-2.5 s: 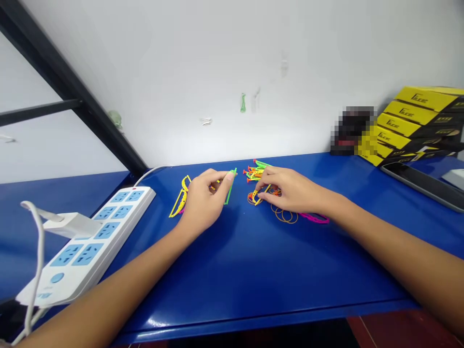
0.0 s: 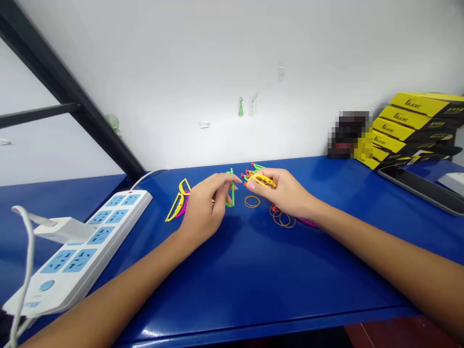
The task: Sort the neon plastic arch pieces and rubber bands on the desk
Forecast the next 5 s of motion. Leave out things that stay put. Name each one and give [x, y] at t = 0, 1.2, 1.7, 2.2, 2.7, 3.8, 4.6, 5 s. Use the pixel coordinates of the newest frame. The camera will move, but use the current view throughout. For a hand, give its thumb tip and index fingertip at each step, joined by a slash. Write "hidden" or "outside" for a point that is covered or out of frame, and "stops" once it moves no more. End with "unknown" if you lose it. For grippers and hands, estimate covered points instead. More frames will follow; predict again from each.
green plastic arch: [231, 190] [235, 201] [235, 202] [235, 201] [221, 192] [228, 203] [230, 206] [231, 208]
yellow plastic arch with red tip: [264, 180] [259, 181] [258, 179] [261, 181] [251, 180] [264, 187] stops
small red plastic tip: [246, 184] [243, 185] [244, 189] [246, 188] [229, 178] [238, 188] [242, 190] [243, 189]
left hand: [231, 183]/[241, 184] [244, 191]/[248, 190] [247, 194]/[249, 190] [247, 195]/[247, 191] [233, 174]/[230, 182] [246, 182]/[239, 197] [250, 186]/[239, 201] [253, 186]/[240, 201]
right hand: [244, 185]/[253, 193] [243, 186]/[255, 195] [242, 185]/[255, 197] [242, 188]/[252, 197] [251, 169]/[246, 194] [245, 182]/[252, 192] stops

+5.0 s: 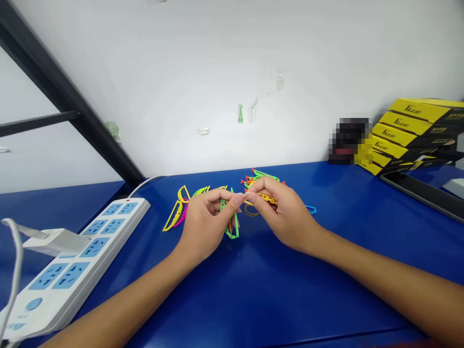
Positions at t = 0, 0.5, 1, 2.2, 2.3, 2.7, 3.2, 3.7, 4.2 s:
green plastic arch: [231, 218] [234, 213] [229, 211] [227, 218] [228, 217] [229, 222] [231, 223] [239, 212] [247, 210]
yellow plastic arch with red tip: [264, 199] [265, 195] [267, 195] [266, 195] [266, 195] [263, 198] [261, 199] [268, 179] [268, 185]
left hand: [254, 196]/[241, 210] [247, 194]/[244, 200] [245, 191]/[241, 208] [247, 193]/[241, 213] [247, 193]/[241, 213] [251, 199]/[242, 219] [250, 202]/[245, 218] [249, 198]/[241, 195] [254, 202]/[247, 195]
right hand: [246, 195]/[251, 203] [247, 190]/[253, 198] [248, 189]/[253, 198] [247, 193]/[253, 201] [246, 194]/[252, 201] [246, 198]/[250, 207] [246, 200]/[248, 208] [255, 174]/[256, 186] [255, 175]/[257, 189]

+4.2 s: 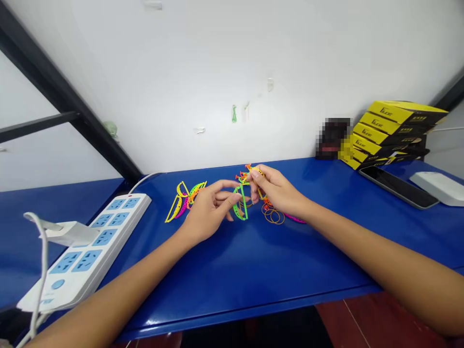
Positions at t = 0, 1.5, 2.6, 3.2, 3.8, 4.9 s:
yellow plastic arch with red tip: [258, 180] [262, 171] [265, 172] [260, 181] stops
left hand: [246, 194]/[241, 189] [241, 191]/[238, 193] [246, 199]/[244, 201] [246, 199]/[243, 203] stops
right hand: [246, 171]/[249, 183] [251, 172]/[256, 180] [246, 185]/[247, 180] [238, 191]/[244, 191] stops

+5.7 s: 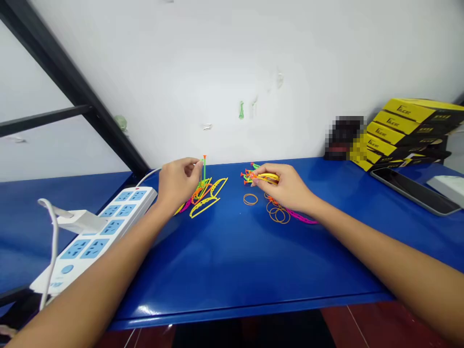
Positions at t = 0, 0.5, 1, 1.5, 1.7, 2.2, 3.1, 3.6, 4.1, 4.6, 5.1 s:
green plastic arch: [202, 174] [196, 183] stops
yellow plastic arch with red tip: [267, 177] [262, 182] [256, 202] [239, 182] [235, 185] [239, 191] [242, 195] stops
small red plastic tip: [204, 157] [204, 175] stops
left hand: [204, 165]/[203, 168] [239, 184]/[241, 183] [254, 203]/[257, 200] [239, 179]/[232, 181] [237, 178]/[230, 179] [240, 183]/[234, 184] [241, 190]/[238, 189] [241, 189]/[239, 188] [241, 190]/[241, 188] stops
right hand: [253, 181]/[250, 182] [246, 195]/[250, 188] [245, 221]/[235, 196] [248, 189]/[252, 190] [265, 180]/[266, 184] [256, 193]/[257, 195] [253, 200]/[257, 201] [259, 188]/[259, 192] [266, 182]/[267, 186] [276, 183]/[288, 186] [293, 197]/[293, 198]

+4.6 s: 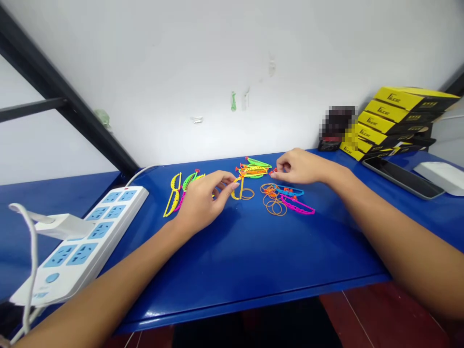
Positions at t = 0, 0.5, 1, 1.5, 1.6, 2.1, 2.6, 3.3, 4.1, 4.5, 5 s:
yellow plastic arch with red tip: [237, 189] [238, 190] [240, 190] [238, 191] [238, 190] [238, 190] [239, 188] [238, 188] [235, 190] [230, 188] [223, 180]
left hand: [237, 184]/[236, 183] [239, 185]/[237, 185] [239, 186]/[237, 186] [239, 186]/[237, 186] [239, 186]/[238, 186] [238, 186]/[238, 186] [237, 186]/[238, 185] [238, 186]/[238, 179] [236, 183]/[238, 176] [232, 179]/[237, 168] [224, 166]/[218, 170]
right hand: [272, 175]/[284, 178] [289, 189]/[289, 190] [292, 188]/[291, 189] [284, 185]/[283, 186] [285, 185]/[283, 188] [250, 197]/[250, 198] [248, 173]/[245, 176] [246, 174]/[239, 176] [245, 181]/[239, 182] [244, 190]/[240, 190] [241, 205]/[240, 206]

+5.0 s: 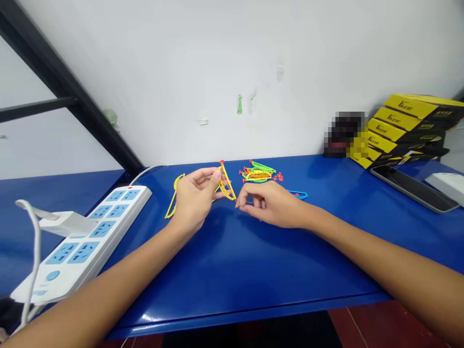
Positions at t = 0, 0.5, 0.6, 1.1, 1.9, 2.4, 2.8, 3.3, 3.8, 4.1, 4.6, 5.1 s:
yellow plastic arch with red tip: [227, 184] [230, 186] [230, 186] [219, 176] [190, 181] stops
orange plastic arch: hidden hidden hidden hidden [201, 188] [204, 190] [214, 188] [220, 195] [206, 198] [212, 212] [227, 212] [234, 196]
yellow plastic arch: hidden hidden hidden hidden [217, 184] [217, 184] [220, 189] [223, 196] [206, 203] [205, 216] [221, 219] [236, 208]
yellow plastic arch: hidden hidden hidden [203, 205] [203, 205] [203, 205] [205, 210] [206, 215] [195, 213] [196, 221] [207, 234] [214, 235]
left hand: [228, 170]/[222, 173] [232, 173]/[225, 175] [233, 173]/[225, 176] [220, 164]/[215, 167] [194, 166]/[190, 168] [210, 186]/[198, 191] [220, 180]/[213, 184] [226, 192]/[223, 191] [211, 197]/[211, 200] [218, 214]/[214, 216] [227, 212]/[220, 216] [239, 189]/[237, 193]
right hand: [244, 210]/[243, 211] [247, 210]/[244, 213] [247, 212]/[245, 215] [253, 185]/[252, 188] [258, 188]/[258, 193] [257, 189]/[257, 193] [258, 186]/[258, 190] [258, 187]/[258, 191] [259, 188]/[259, 192] [258, 187]/[259, 192] [255, 192]/[257, 196] [255, 194]/[255, 196]

